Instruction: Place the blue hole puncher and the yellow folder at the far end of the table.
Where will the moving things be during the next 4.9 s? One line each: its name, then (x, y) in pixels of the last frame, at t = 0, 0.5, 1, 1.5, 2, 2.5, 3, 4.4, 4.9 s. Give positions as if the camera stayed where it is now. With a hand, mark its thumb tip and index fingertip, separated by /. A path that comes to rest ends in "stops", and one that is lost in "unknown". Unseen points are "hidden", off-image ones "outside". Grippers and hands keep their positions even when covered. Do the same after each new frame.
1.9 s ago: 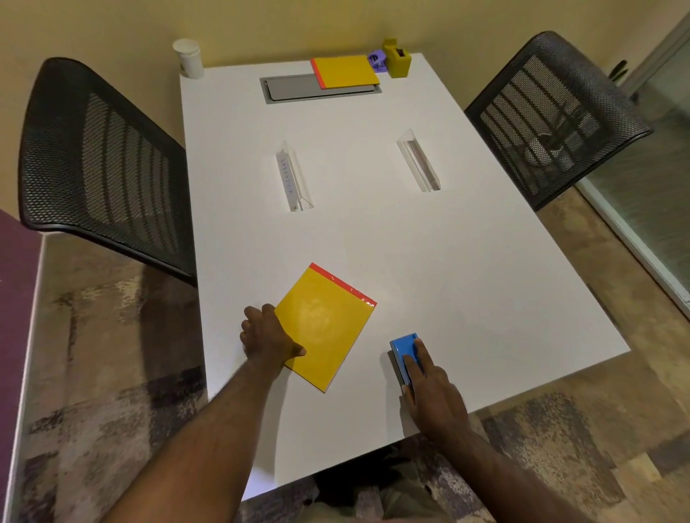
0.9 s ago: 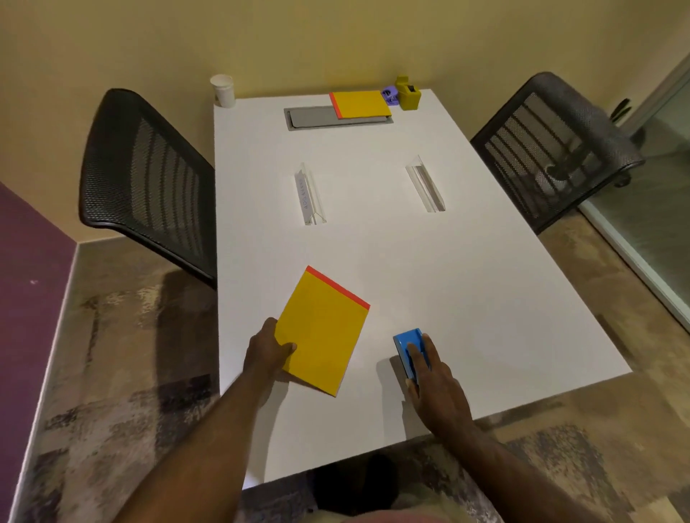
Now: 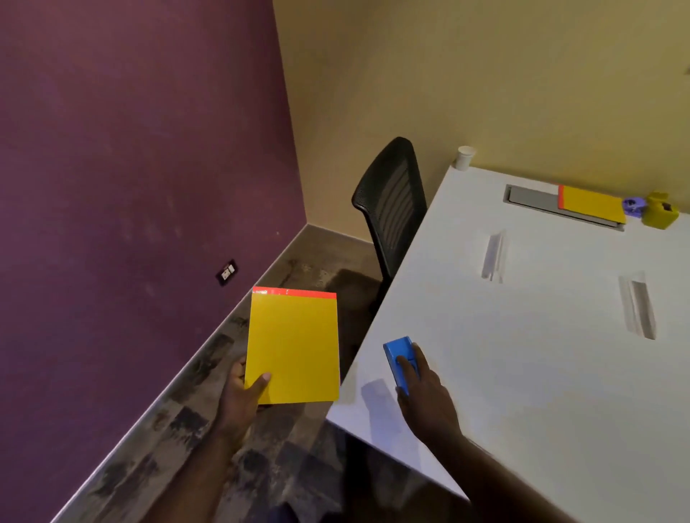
yellow folder with red strip: (293, 345) (175, 282) (214, 198) (268, 138) (326, 115) (373, 110) (397, 118) hidden hidden
blue hole puncher: (402, 362) (301, 286) (297, 218) (336, 158) (394, 126) (450, 128) (471, 140) (495, 184) (491, 184)
left hand: (263, 374)/(255, 357) (145, 304)/(139, 291) (190, 207)/(185, 200) (248, 148)/(247, 138) (306, 124)/(310, 113) (353, 115)/(358, 105) (379, 120)/(385, 112) unknown
right hand: (395, 384)/(398, 351) (276, 300)/(286, 276) (277, 223)/(286, 202) (313, 158)/(324, 140) (368, 127)/(382, 106) (422, 123)/(441, 106) (446, 130)/(467, 116) (484, 171)/(497, 167) (482, 173)/(494, 168)

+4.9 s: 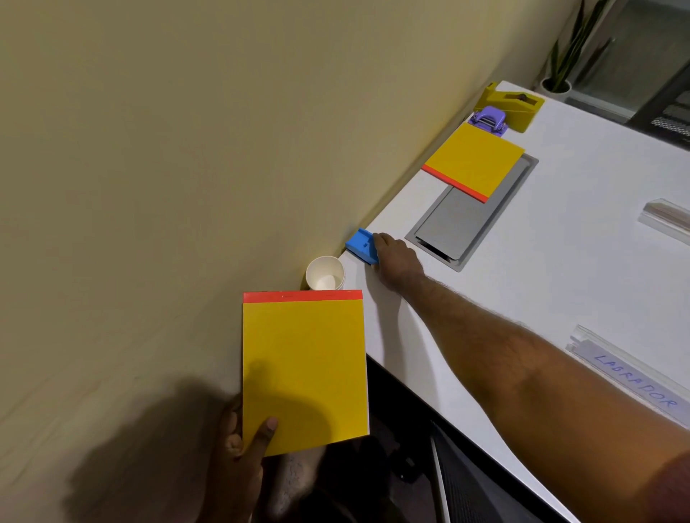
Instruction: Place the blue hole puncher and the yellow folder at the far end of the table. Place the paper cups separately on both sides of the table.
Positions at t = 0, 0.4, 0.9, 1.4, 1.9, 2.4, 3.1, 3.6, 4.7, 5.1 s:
yellow folder with red strip: hidden hidden (361, 274) (454, 217) (437, 221) (425, 225) (422, 222) stops
blue hole puncher: (367, 248) (372, 250) (375, 253) stops
white paper cup: (325, 274) (325, 274) (325, 274) (325, 274) (325, 274) (325, 274) (325, 274) (325, 274) (324, 277) (357, 280)
white paper cup: (326, 280) (326, 280) (326, 280) (326, 280) (326, 280) (326, 280) (326, 280) (326, 280) (326, 284) (358, 288)
right hand: (379, 265)/(377, 240) (371, 252)/(384, 228) (417, 292)/(406, 276) (485, 243)/(479, 233) (456, 236)/(456, 245) (444, 237)/(444, 242) (448, 234)/(455, 250) (450, 246)/(457, 254) (309, 296)/(327, 260) (342, 298)/(367, 263)

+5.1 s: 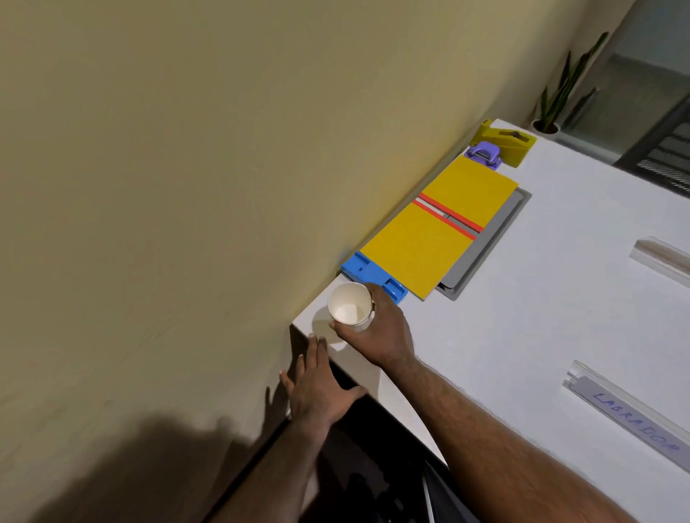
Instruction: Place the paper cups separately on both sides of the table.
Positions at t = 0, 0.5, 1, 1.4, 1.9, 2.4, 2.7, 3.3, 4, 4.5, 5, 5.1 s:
white paper cup: (350, 305) (452, 354) (654, 486) outside outside outside outside outside outside stops
white paper cup: (351, 313) (446, 364) (615, 499) outside outside outside outside outside outside outside hidden hidden
left hand: (366, 382)/(319, 335) (409, 403)/(388, 333) outside/(654, 456) outside outside outside outside outside outside outside unknown
right hand: (334, 323)/(361, 288) (419, 385)/(470, 335) outside outside outside outside outside outside outside outside unknown

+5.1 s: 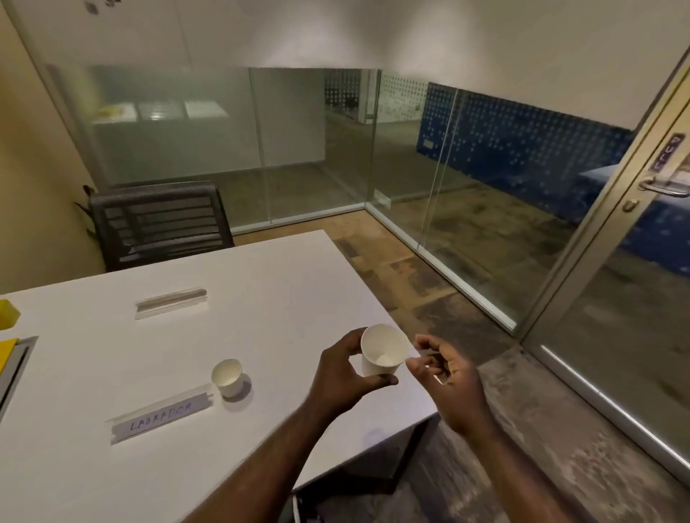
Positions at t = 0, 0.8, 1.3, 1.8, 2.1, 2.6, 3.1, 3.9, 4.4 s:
white paper cup: (383, 349) (530, 316) (485, 262) (448, 223) (433, 201) (389, 182) (342, 172) (278, 166) (250, 185)
left hand: (399, 381)/(379, 331) (533, 340)/(523, 307) (494, 266)/(470, 258) (456, 235)/(436, 224) (440, 207)/(422, 199) (394, 189)/(378, 185) (346, 177)/(333, 174) (287, 174)/(274, 174) (262, 202)/(255, 209)
right hand: (404, 362)/(414, 338) (526, 326)/(530, 298) (481, 266)/(482, 249) (449, 226)/(447, 212) (436, 203)/(429, 193) (390, 185)/(383, 177) (343, 174)/(334, 168) (284, 167)/(270, 166) (258, 185)/(241, 187)

